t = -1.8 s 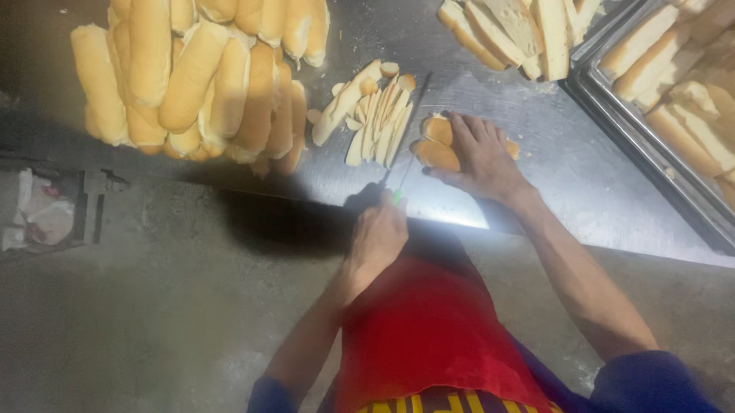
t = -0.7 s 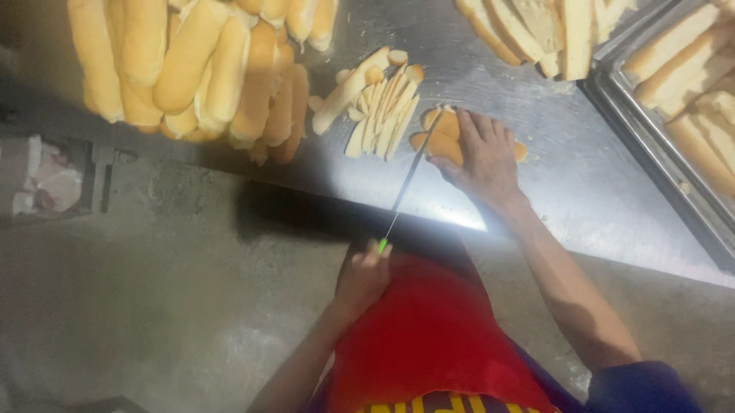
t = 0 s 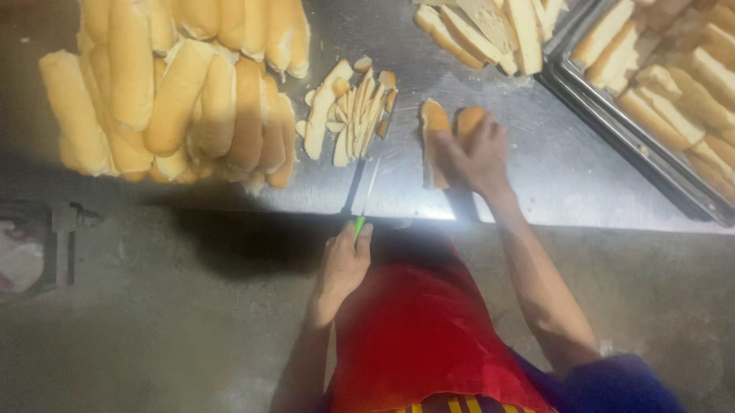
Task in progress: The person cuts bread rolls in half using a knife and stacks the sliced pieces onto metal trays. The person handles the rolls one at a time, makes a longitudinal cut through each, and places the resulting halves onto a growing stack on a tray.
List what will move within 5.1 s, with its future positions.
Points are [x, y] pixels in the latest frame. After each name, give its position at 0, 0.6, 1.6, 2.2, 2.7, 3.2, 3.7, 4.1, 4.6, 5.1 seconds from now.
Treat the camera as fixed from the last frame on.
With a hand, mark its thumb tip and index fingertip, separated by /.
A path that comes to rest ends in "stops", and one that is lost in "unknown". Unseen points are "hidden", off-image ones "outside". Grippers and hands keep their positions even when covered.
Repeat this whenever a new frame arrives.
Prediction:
green-handled bread knife: [371, 184] [392, 184] [402, 168] [407, 188] [400, 186] [360, 157] [372, 171] [392, 179] [395, 193] [399, 171]
golden bread roll: [435, 143] [443, 176] [443, 176] [441, 166] [441, 162] [442, 161] [465, 143] [412, 162] [407, 157] [406, 157]
golden bread roll: [471, 135] [454, 152] [454, 152] [461, 149] [458, 143] [454, 136] [482, 118] stops
bunch of bread crust trimmings: [350, 110] [350, 110] [350, 110] [350, 110] [350, 110] [350, 105] [333, 105] stops
left hand: [367, 227]/[362, 232] [386, 224]/[380, 225] [396, 205]/[383, 205] [390, 240]/[374, 231] [385, 233]/[375, 240] [348, 196]/[346, 204] [370, 204]/[365, 203] [392, 219]/[383, 216] [388, 240]/[385, 233] [397, 231]/[398, 235]
right hand: [434, 140]/[490, 116] [492, 138]/[521, 84] [439, 177]/[457, 118] [425, 169]/[449, 125] [417, 171]/[442, 127] [417, 180]/[440, 122] [455, 164]/[476, 126] [430, 141]/[449, 115] [411, 145]/[419, 115] [408, 148]/[415, 119]

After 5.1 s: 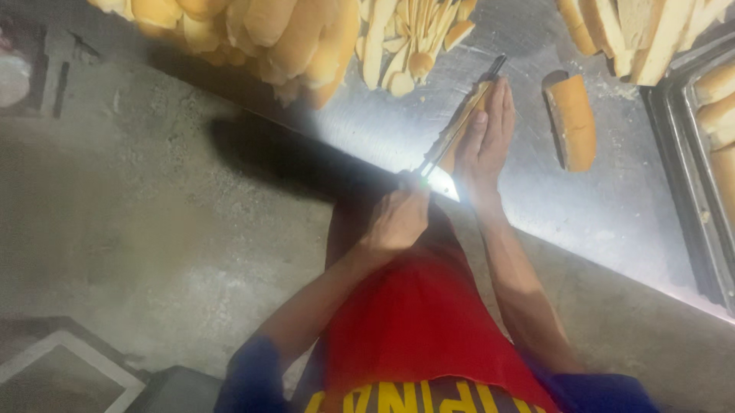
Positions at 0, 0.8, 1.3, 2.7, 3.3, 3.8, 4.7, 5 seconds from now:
green-handled bread knife: [450, 138] [403, 120] [468, 116] [419, 125] [459, 119] [447, 122] [458, 105] [449, 114]
golden bread roll: [469, 126] [480, 138] [478, 129] [485, 127] [467, 112] [459, 116] [475, 87] [480, 79]
left hand: [420, 199]/[420, 203] [381, 163]/[379, 159] [443, 169]/[434, 169] [400, 169]/[389, 175] [444, 176]/[429, 172] [430, 176]/[417, 175] [434, 160]/[423, 161] [423, 169]/[408, 167]
right hand: [479, 118]/[499, 88] [485, 157]/[480, 112] [510, 111]/[539, 85] [498, 129]/[513, 76] [509, 96]/[526, 75] [499, 87]/[503, 64] [487, 73]/[503, 42] [493, 71]/[510, 42]

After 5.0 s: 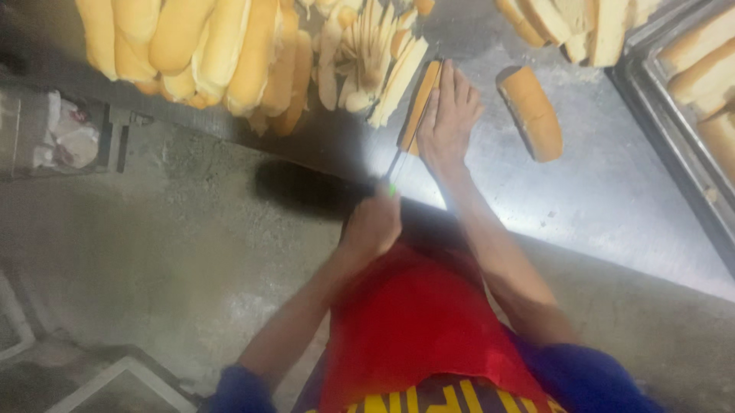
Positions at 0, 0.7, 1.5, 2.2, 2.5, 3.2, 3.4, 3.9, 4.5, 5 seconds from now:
green-handled bread knife: [411, 140] [413, 143] [305, 176] [380, 133] [393, 152] [459, 117] [449, 157] [444, 145] [420, 169] [424, 146]
golden bread roll: [424, 107] [421, 117] [445, 107] outside [585, 30] stops
golden bread roll: [532, 112] [532, 112] [532, 112] [532, 112] [535, 102] [462, 120] [459, 117] [455, 120] [451, 121] [475, 131]
left hand: [394, 194]/[383, 194] [397, 191]/[388, 195] [304, 239]/[305, 241] [373, 204]/[368, 214] [386, 214]/[379, 221] [448, 171]/[442, 168] [438, 202]/[436, 210] [427, 194]/[426, 191] [407, 222]/[401, 227] [416, 192]/[413, 193]
right hand: [436, 97]/[449, 68] [415, 118]/[430, 77] [461, 115]/[493, 83] [582, 22]/outside [510, 110]/[541, 67] [472, 108]/[482, 74] [472, 106]/[485, 71] [464, 108]/[477, 75] [460, 106]/[472, 73] [456, 144]/[477, 109]

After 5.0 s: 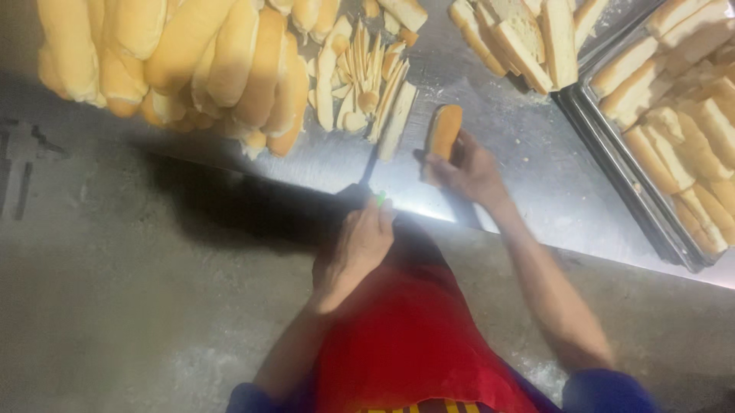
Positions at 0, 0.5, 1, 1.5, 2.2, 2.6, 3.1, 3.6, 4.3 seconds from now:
green-handled bread knife: [393, 155] [424, 163] [412, 175] [390, 148] [424, 152] [432, 169] [427, 161] [437, 160] [416, 175]
left hand: [388, 201]/[383, 202] [409, 213]/[405, 212] [402, 226]/[397, 227] [387, 205]/[383, 213] [415, 204]/[403, 204] [415, 222]/[403, 220] [412, 211]/[399, 216] [417, 209]/[406, 205] [407, 216]/[393, 216]
right hand: [425, 153]/[441, 119] [447, 123]/[456, 93] [442, 123]/[450, 95] [441, 123]/[447, 94] [475, 132]/[484, 116] [462, 121]/[467, 99] [465, 120]/[470, 100] [470, 123]/[475, 105] [444, 134]/[458, 101]

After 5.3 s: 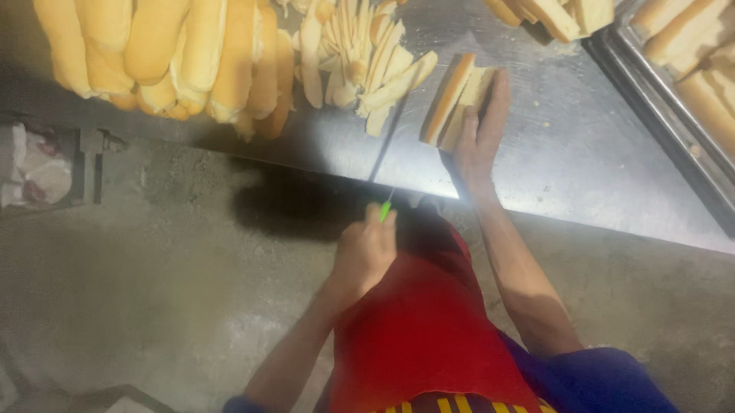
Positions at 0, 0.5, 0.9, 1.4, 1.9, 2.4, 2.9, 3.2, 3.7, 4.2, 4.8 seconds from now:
green-handled bread knife: [402, 163] [419, 121] [354, 130] [358, 124] [359, 125] [344, 129] [325, 149] [332, 143] [380, 121] [264, 165] [272, 158]
golden bread roll: [461, 103] [452, 96] [495, 96] [520, 68] [493, 45] outside outside stops
bunch of bread crust trimmings: [362, 57] [362, 57] [362, 57] [362, 57] [362, 57] [362, 57] [362, 57] [362, 57] [362, 57] [340, 58] [338, 63]
left hand: [389, 220]/[379, 224] [410, 180]/[405, 170] [361, 182]/[358, 187] [358, 175]/[352, 179] [362, 176]/[357, 181] [356, 183]/[352, 190] [340, 198]/[340, 206] [340, 191]/[339, 199] [360, 167]/[357, 169] [290, 226]/[299, 228] [288, 221]/[295, 226]
right hand: [474, 110]/[501, 72] [458, 120]/[505, 76] [542, 115]/[560, 105] [577, 86]/[598, 66] [497, 84]/[503, 34] outside outside outside outside [379, 114]/[331, 9] [359, 107]/[300, 40]

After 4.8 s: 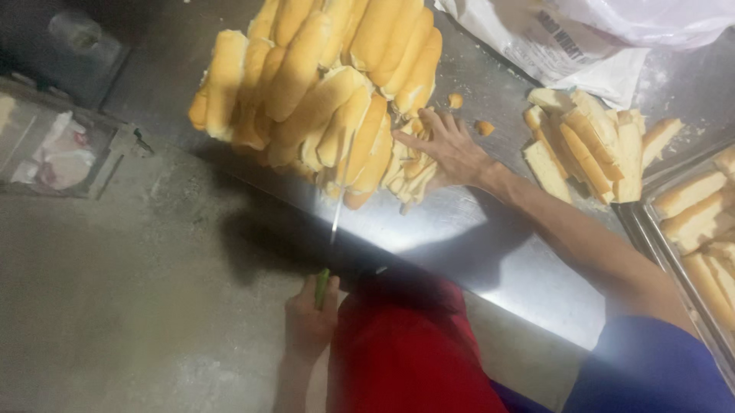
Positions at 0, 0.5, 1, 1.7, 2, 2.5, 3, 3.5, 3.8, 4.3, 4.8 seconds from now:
green-handled bread knife: [338, 218] [349, 201] [365, 197] [349, 199] [335, 197] [336, 199] [330, 206] [283, 217] [310, 208] [402, 230] [399, 227]
bunch of bread crust trimmings: [416, 163] [432, 148] hidden hidden hidden hidden hidden hidden hidden hidden hidden
small bread end scraps: [471, 115] [471, 115] [471, 115] [442, 119] [400, 157] [475, 120] hidden hidden hidden hidden hidden
pair of whole bread rolls: [387, 34] [387, 34] [387, 34] [387, 34] [387, 34] [387, 34] [387, 34] [385, 31] [460, 189] [485, 234] [469, 225]
left hand: [332, 280]/[332, 286] [355, 265]/[352, 269] [362, 259]/[358, 261] [353, 260]/[350, 269] [345, 260]/[343, 270] [341, 261]/[340, 265] [341, 265]/[342, 277] [318, 276]/[320, 281] [330, 267]/[331, 270] [396, 276]/[386, 279] [392, 280]/[386, 283]
right hand: [419, 202]/[397, 135] [421, 159]/[418, 135] unknown

